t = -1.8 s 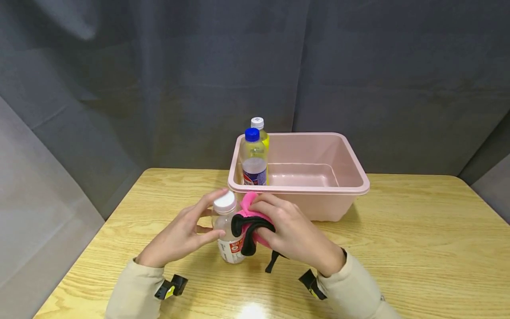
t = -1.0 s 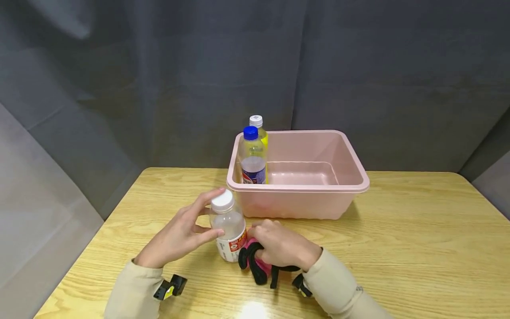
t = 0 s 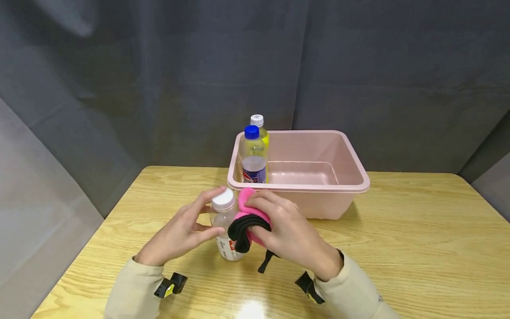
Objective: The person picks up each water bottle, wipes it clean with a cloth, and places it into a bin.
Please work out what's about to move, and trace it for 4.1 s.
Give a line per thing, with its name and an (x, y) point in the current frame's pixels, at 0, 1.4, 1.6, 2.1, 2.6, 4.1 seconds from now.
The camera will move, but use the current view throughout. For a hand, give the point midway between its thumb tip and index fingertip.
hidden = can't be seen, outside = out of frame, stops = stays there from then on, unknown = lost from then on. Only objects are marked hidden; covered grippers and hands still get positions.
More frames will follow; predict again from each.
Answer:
pink cloth with black trim: (253, 223) (253, 228) (251, 221) (252, 226) (258, 257) (251, 229)
right hand: (255, 215) (254, 217) (253, 211) (253, 215) (259, 240) (254, 219)

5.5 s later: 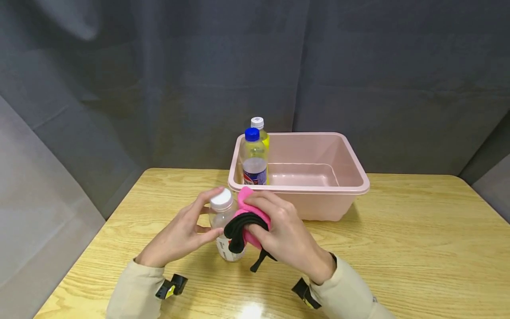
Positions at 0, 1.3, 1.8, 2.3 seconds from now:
pink cloth with black trim: (249, 222) (256, 256) (248, 229) (263, 212)
right hand: (252, 213) (258, 241) (251, 217) (265, 203)

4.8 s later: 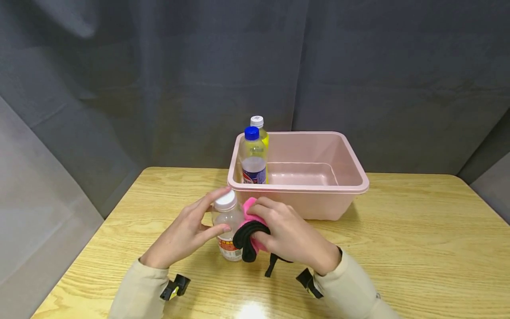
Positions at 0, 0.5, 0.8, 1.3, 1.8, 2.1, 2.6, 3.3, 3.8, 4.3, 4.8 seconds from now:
pink cloth with black trim: (257, 232) (261, 257) (260, 244) (253, 219) (258, 234) (262, 253) (258, 232) (253, 216) (260, 241) (262, 253) (257, 232)
right hand: (258, 224) (261, 242) (259, 232) (255, 210) (258, 225) (261, 239) (259, 223) (256, 208) (260, 230) (261, 240) (259, 222)

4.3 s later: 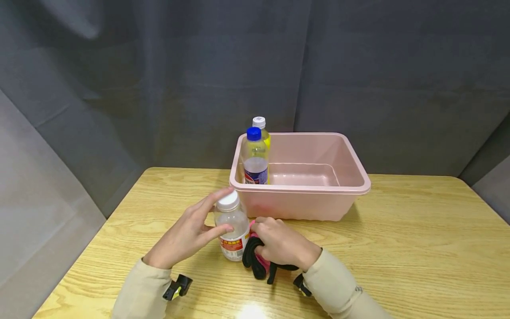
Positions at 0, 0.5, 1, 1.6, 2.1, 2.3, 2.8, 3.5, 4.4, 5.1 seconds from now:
pink cloth with black trim: (264, 253) (259, 233) (253, 213) (261, 242) (262, 252) (260, 242) (255, 216) (314, 245) (330, 265) (342, 266)
right hand: (262, 240) (260, 222) (255, 205) (261, 230) (260, 237) (261, 229) (257, 206) (309, 231) (326, 249) (349, 210)

